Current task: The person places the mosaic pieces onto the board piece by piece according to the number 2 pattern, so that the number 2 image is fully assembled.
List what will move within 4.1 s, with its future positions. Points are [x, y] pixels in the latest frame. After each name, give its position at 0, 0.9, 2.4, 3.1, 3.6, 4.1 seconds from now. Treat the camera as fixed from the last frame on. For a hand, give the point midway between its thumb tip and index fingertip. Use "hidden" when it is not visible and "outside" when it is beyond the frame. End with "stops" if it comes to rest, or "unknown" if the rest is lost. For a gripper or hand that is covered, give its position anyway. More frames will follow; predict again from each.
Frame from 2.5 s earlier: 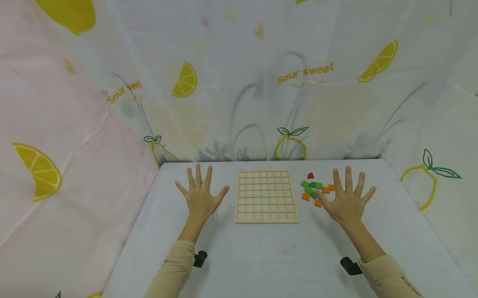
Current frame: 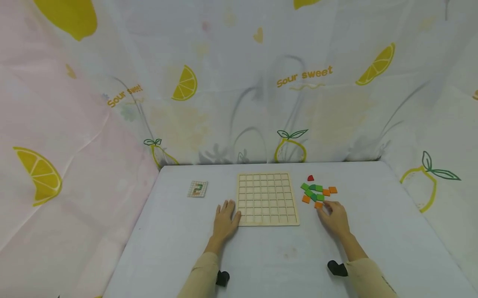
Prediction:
right hand: [318, 206] [316, 207] [315, 207] [308, 196] stops

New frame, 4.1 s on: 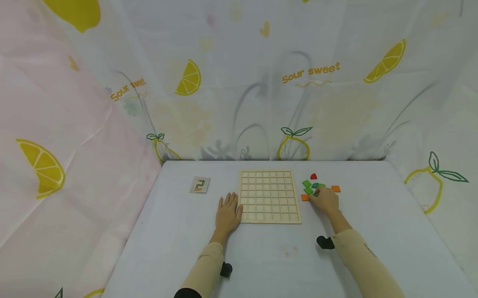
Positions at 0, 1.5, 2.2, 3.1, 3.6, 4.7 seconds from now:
dark green quarter-circle tile: [317, 192] [316, 192] [293, 184] [274, 179] stops
right hand: [310, 196] [310, 196] [287, 184] [268, 180] [267, 181] [284, 184]

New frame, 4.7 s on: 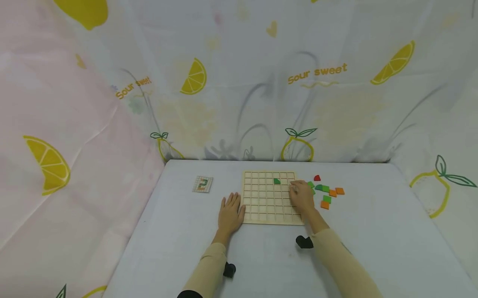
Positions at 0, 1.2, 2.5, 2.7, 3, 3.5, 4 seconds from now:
light green square tile: [326, 189] [324, 188] [278, 181] [273, 181] [270, 182] stops
right hand: [288, 185] [322, 190] [276, 183] [270, 183] [267, 183] stops

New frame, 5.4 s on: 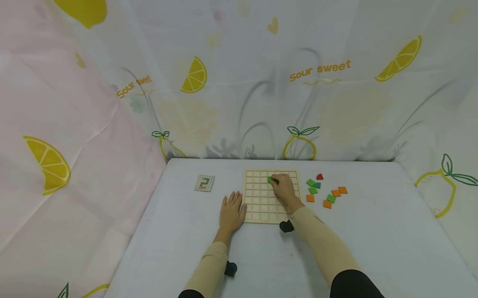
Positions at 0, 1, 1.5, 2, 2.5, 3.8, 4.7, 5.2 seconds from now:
right hand: [267, 180] [326, 186] [276, 179] [265, 178] [274, 180] [325, 205] [341, 189] [339, 190]

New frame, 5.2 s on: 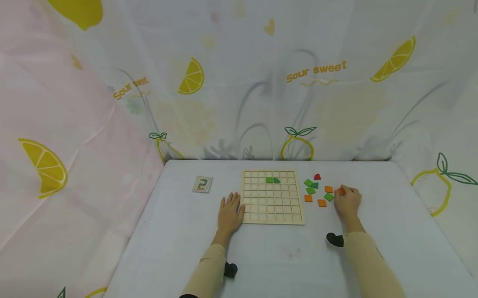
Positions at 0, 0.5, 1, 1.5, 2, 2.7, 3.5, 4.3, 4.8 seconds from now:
orange square tile: [341, 191] [341, 193] [340, 192] [305, 181] [278, 182] [263, 181] stops
right hand: [337, 190] [339, 194] [339, 194] [302, 183] [272, 183] [259, 182] [259, 181] [289, 186] [331, 200]

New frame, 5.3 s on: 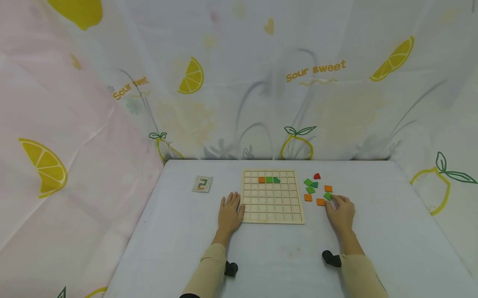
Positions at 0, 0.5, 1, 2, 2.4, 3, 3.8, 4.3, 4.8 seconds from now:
light green square tile: [328, 196] [324, 195] [322, 194] [279, 188] stops
right hand: [326, 200] [323, 198] [320, 197] [277, 190] [275, 188] [274, 188] [306, 182] [312, 184] [310, 185]

